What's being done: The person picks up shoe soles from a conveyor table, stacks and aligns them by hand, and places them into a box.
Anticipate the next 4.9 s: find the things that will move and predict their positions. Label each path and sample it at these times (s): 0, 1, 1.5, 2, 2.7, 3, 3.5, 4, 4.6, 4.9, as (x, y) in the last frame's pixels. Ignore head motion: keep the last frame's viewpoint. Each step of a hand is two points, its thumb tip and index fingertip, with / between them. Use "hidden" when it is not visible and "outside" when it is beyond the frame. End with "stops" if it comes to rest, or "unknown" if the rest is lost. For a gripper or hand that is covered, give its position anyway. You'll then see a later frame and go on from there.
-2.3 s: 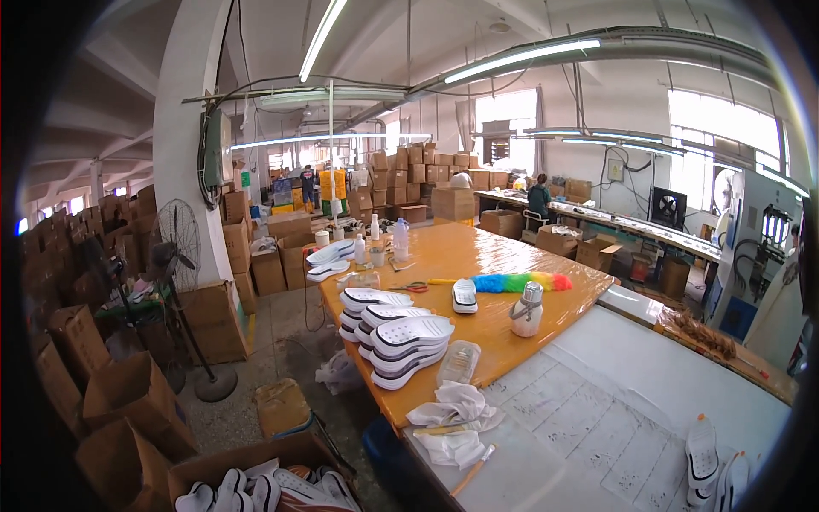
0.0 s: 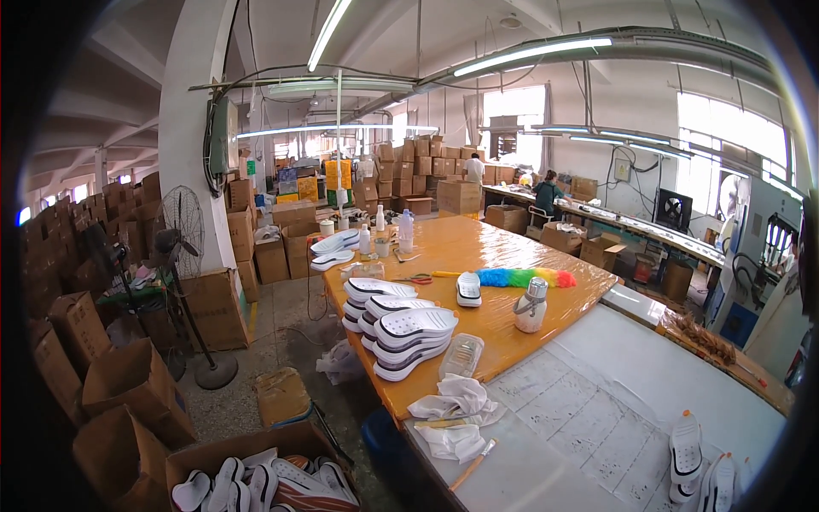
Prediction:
stack of white shoe soles: (686, 454) (686, 454) (688, 431) (676, 440) (674, 445) (701, 424) (622, 485) (630, 476) (633, 481) (652, 468)
stack of white shoe soles: (718, 484) (718, 484) (718, 484) (718, 484) (718, 484) (718, 484) (713, 471) (712, 426) (654, 473) (671, 473)
right hand: outside outside (673, 490)/(673, 484) (658, 488)/(665, 476) (674, 469)/(662, 466) outside/(636, 505) (690, 499)/(684, 497) outside/(632, 509) outside outside

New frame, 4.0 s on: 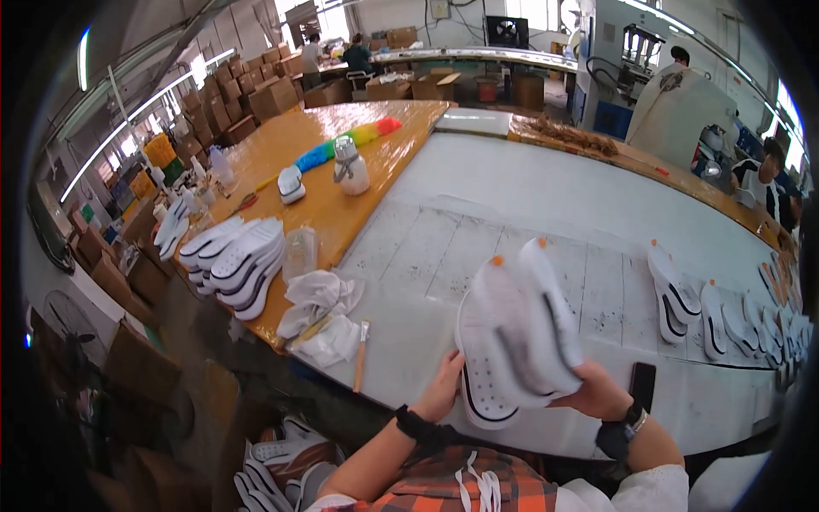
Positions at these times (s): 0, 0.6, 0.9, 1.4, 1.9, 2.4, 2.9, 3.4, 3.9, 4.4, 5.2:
stack of white shoe soles: (484, 352) (493, 391) (491, 375) (508, 335) (493, 419) (478, 422) (429, 385) (421, 393) (438, 384) (405, 401) (414, 400)
stack of white shoe soles: (537, 326) (537, 367) (546, 374) (534, 381) (553, 439) (541, 443) (518, 416) (502, 390) (520, 382) (530, 374) (491, 391)
left hand: (464, 361)/(465, 348) (506, 380)/(499, 358) (498, 408)/(488, 344) (475, 420)/(464, 323) (475, 444)/(445, 391) (416, 376)/(476, 376) (396, 370)/(448, 359) (406, 392)/(440, 383) (409, 384)/(433, 379) (427, 393)/(443, 384) (417, 354)/(457, 349)
right hand: (581, 361)/(557, 346) (572, 401)/(559, 368) (567, 400)/(548, 390) (527, 397)/(521, 358) (513, 438)/(515, 380) (510, 440)/(504, 391) (501, 409)/(474, 376) (523, 407)/(524, 384) (526, 427)/(520, 381) (550, 438)/(542, 389) (516, 429)/(511, 388)

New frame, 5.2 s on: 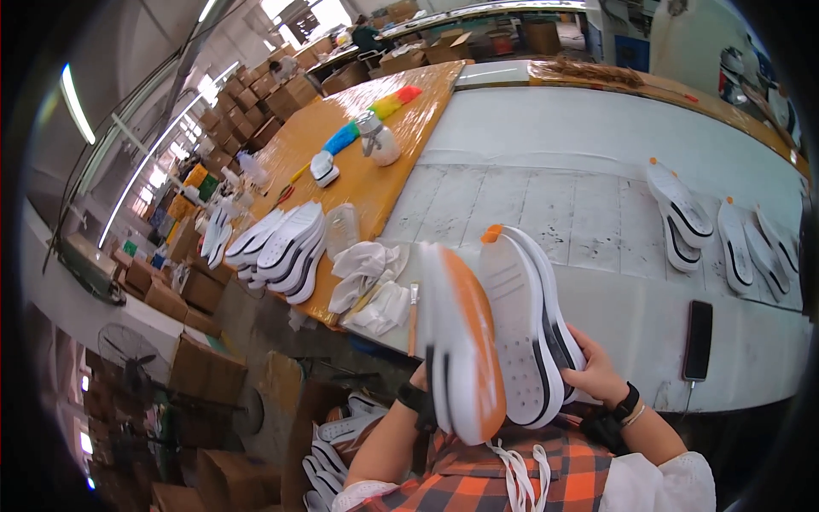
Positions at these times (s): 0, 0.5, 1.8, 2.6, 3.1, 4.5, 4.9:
stack of white shoe soles: (461, 346) (411, 363) (306, 479) hidden hidden hidden hidden
stack of white shoe soles: (527, 326) (506, 287) (404, 339) hidden hidden hidden hidden
stack of white shoe soles: (678, 214) (678, 214) (678, 214) (678, 214) (633, 214) (544, 291) (544, 284)
left hand: (460, 299)/(500, 292) (421, 356)/(439, 337) (475, 330)/(502, 312) (517, 326)/(523, 317) (505, 326)/(511, 315) (507, 320)/(525, 318) (506, 325)/(524, 323)
right hand: (563, 372)/(557, 330) (541, 333)/(539, 298) (535, 338)/(485, 334) (688, 267)/(687, 258) (652, 227)/(644, 233) (744, 271)/(744, 275) (760, 268)/(756, 276)

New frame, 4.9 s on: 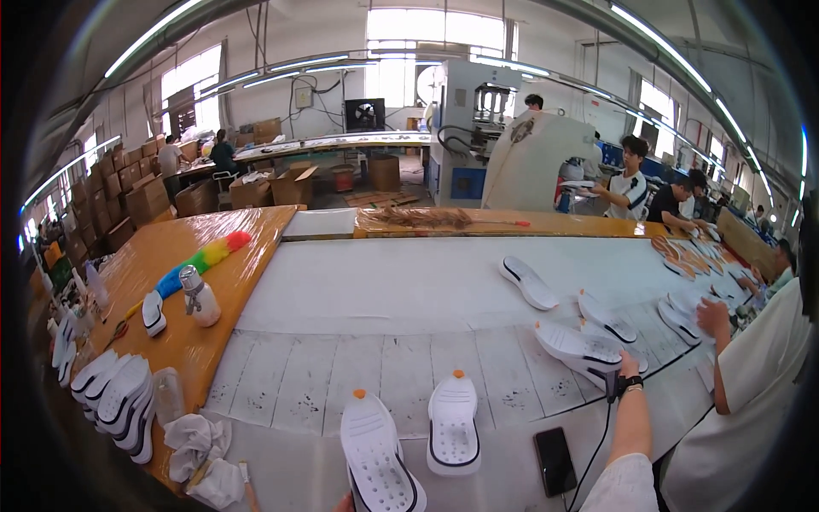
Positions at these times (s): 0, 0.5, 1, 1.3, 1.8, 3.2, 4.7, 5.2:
stack of white shoe soles: (377, 454) (370, 443) (375, 450) (379, 455) (385, 463) (346, 480) (346, 480) (368, 502)
white shoe sole with orange tip: (578, 346) (571, 270) (545, 277) (526, 287) (475, 343) (420, 426) (404, 451) (404, 451)
white shoe sole with orange tip: (529, 283) (529, 283) (529, 283) (489, 296) (418, 363) (259, 495) (342, 485) (355, 487)
right hand: (618, 350)/(615, 356) (588, 293)/(593, 296) (553, 291)/(559, 274) (550, 297)/(546, 278) (553, 362)/(548, 346) (465, 371)/(452, 366) (444, 511)/(440, 484) outside/(396, 500)

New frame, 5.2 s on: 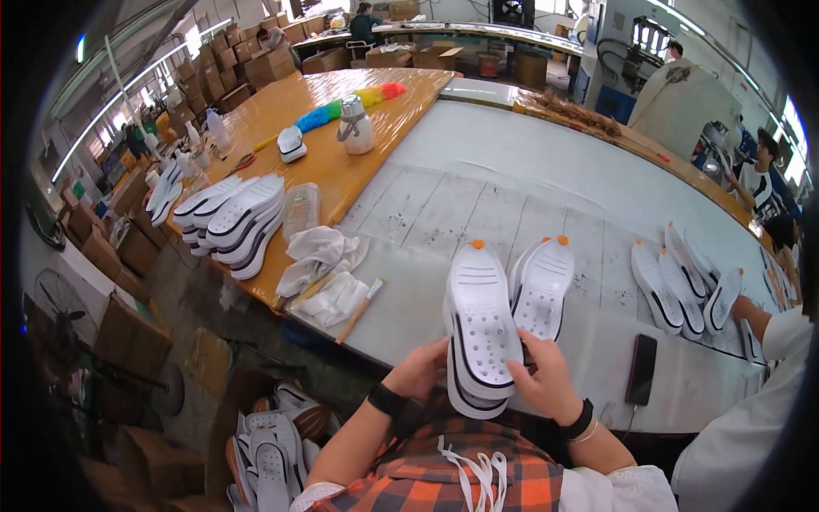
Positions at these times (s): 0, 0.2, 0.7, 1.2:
stack of white shoe soles: (479, 343) (484, 351) (462, 358) (439, 353)
white shoe sole with orange tip: (484, 317) (505, 321) (498, 354) (469, 336)
left hand: (450, 343)/(464, 341) (459, 347)/(479, 344) (449, 420)/(426, 340) (420, 393)/(401, 327)
right hand: (514, 369)/(523, 336) (538, 365)/(532, 324) (508, 383)/(495, 370) (491, 369)/(480, 355)

